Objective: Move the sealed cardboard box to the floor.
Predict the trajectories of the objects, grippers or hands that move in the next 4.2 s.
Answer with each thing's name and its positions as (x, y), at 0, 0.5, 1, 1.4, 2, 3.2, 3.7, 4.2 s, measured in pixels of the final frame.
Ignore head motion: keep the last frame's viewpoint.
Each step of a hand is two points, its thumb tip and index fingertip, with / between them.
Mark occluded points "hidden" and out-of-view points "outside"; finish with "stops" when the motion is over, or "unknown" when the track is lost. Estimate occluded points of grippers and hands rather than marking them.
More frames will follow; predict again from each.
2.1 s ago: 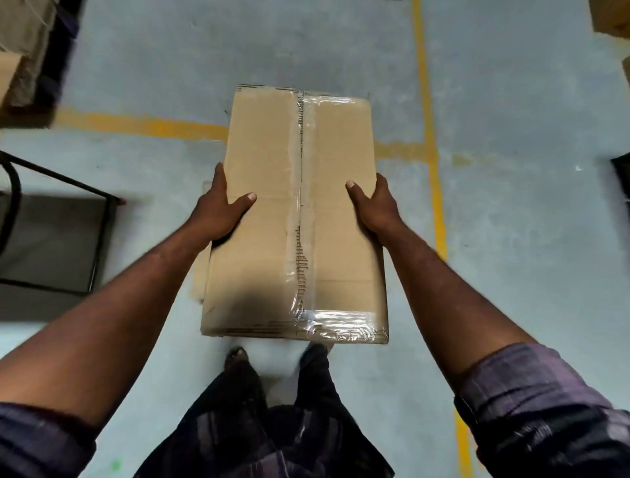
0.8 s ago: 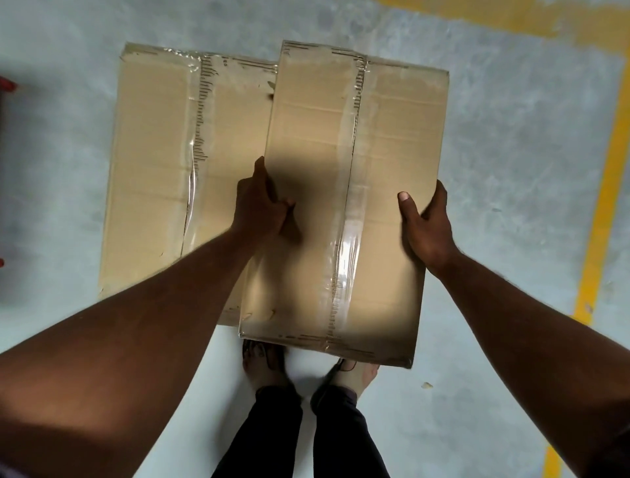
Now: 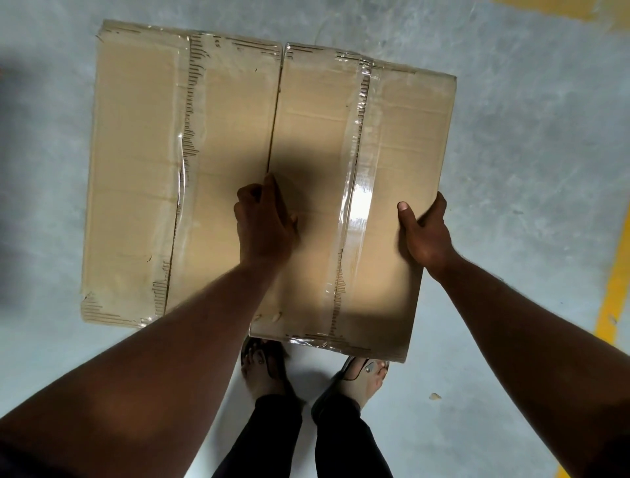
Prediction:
cardboard box sealed with clear tape: (352, 199) (352, 220) stops
left hand: (291, 216)/(265, 174) (287, 272)/(268, 213) unknown
right hand: (402, 203)/(430, 192) (380, 251)/(417, 222) unknown

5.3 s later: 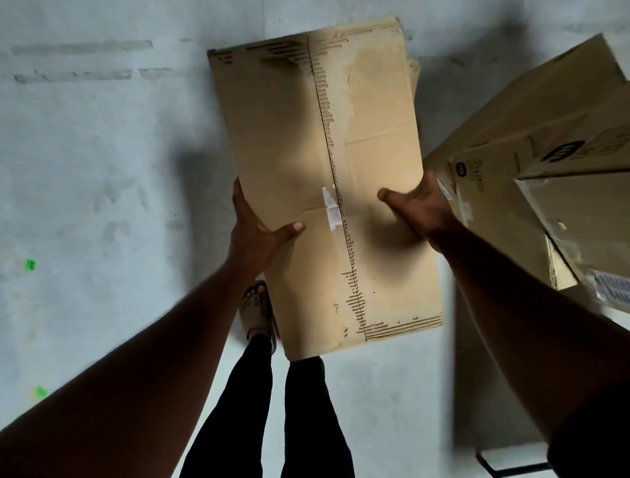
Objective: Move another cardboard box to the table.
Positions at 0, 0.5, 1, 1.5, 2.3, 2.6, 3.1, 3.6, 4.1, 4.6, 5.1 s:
cardboard box with white label scrap: (330, 192) (340, 241) (370, 314) outside outside hidden outside outside outside outside outside
left hand: (301, 226)/(240, 179) (306, 260)/(253, 209) (329, 349)/(284, 279) outside unknown
right hand: (381, 196)/(403, 175) (384, 256)/(414, 227) (429, 351)/(449, 313) outside unknown

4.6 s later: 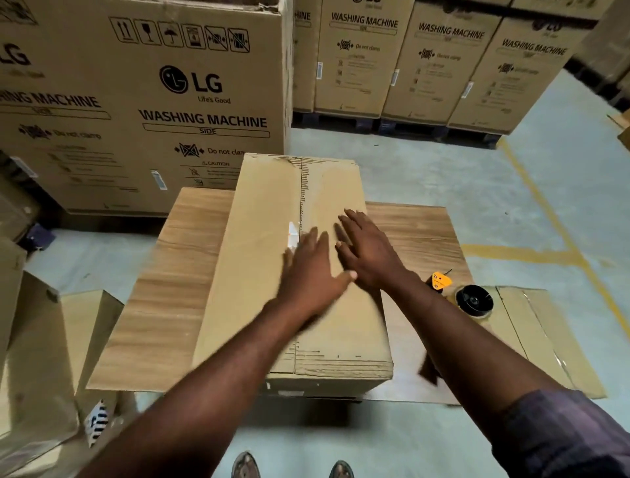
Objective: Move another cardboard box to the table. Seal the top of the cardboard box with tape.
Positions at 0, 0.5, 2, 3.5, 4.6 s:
cardboard box with white label scrap: (295, 261) (273, 258) (288, 248) (300, 251) (300, 251)
orange and black tape dispenser: (458, 299) (458, 299) (458, 299) (449, 315) (506, 251)
left hand: (353, 269)/(320, 225) (347, 330)/(337, 267) (220, 311)/(231, 243) (465, 379)/(463, 370) (477, 259)/(488, 255)
right hand: (338, 242)/(344, 214) (341, 249)/(338, 226) (363, 290)/(387, 267) (461, 317)/(445, 341) (519, 267)/(513, 287)

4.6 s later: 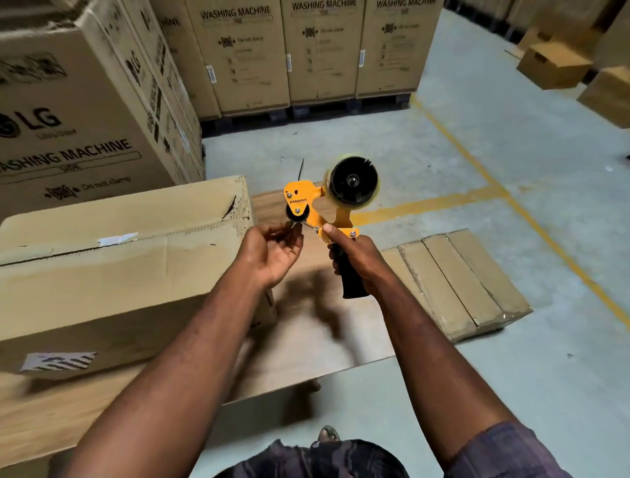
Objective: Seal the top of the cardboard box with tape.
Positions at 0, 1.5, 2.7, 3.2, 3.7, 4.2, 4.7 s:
orange and black tape dispenser: (333, 212) outside (31, 229) (43, 227) (104, 213) (140, 207) (163, 206)
left hand: (285, 230)/(293, 223) outside outside (24, 267)/(33, 245) (90, 263)/(88, 234) (91, 264)/(91, 237) (153, 254)/(162, 256)
right hand: (323, 227)/(328, 247) (4, 252)/(29, 235) (74, 249)/(98, 233) (80, 247)/(119, 230) (136, 233)/(161, 219) (169, 226)/(197, 211) (191, 227)/(211, 215)

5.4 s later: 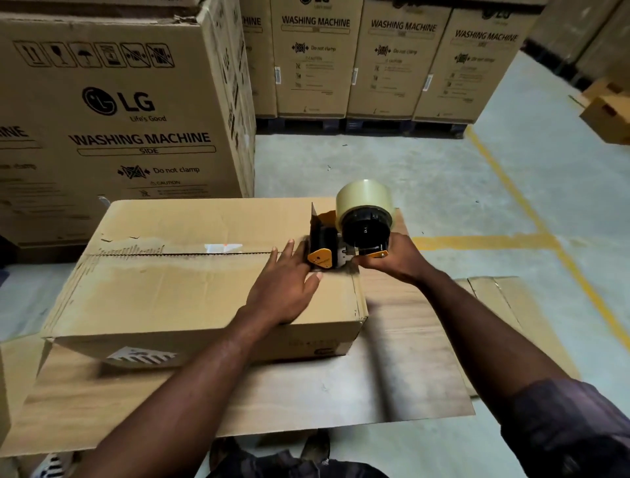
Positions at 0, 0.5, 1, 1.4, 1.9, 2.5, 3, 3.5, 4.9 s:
orange and black tape dispenser: (354, 232) (392, 235) (404, 244) (397, 245) (384, 267) (400, 295) stops
left hand: (318, 270)/(316, 253) (347, 272)/(322, 239) (365, 282)/(344, 238) (365, 281)/(343, 238) (366, 277)/(342, 237) (365, 279)/(342, 237) (341, 262)/(341, 236) (332, 259)/(340, 241) (127, 262)/(139, 238)
right hand: (355, 262)/(359, 249) (384, 261)/(393, 256) (396, 270)/(406, 270) (403, 270)/(409, 264) (396, 291)/(409, 288) (396, 289)/(386, 307) (352, 242)/(337, 255) (362, 247)/(365, 227) (197, 260)/(228, 240)

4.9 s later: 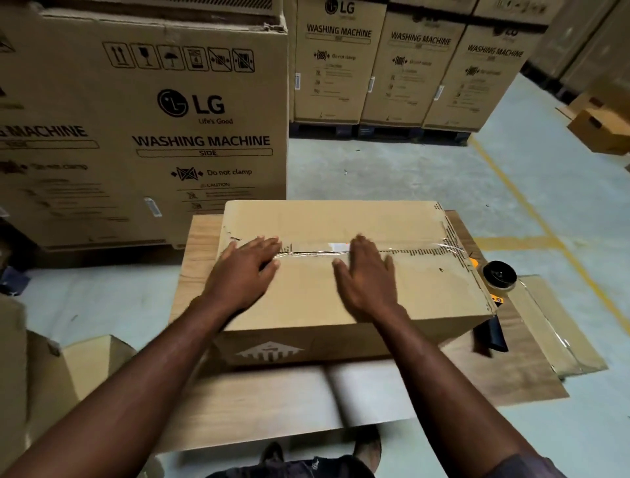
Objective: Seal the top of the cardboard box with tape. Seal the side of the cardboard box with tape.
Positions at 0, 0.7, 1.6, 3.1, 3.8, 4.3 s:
cardboard box with white label scrap: (345, 276) (345, 276) (345, 276) (389, 245) (384, 248) (375, 250)
left hand: (276, 259)/(279, 236) (246, 265)/(222, 232) (248, 240)/(256, 225) (411, 345)/(395, 309) (399, 351)/(399, 311) (518, 357)/(520, 328)
right hand: (341, 257)/(357, 238) (301, 258)/(337, 240) (200, 297)/(239, 248) (433, 343)/(424, 296) (449, 346)/(437, 306) (517, 338)/(516, 323)

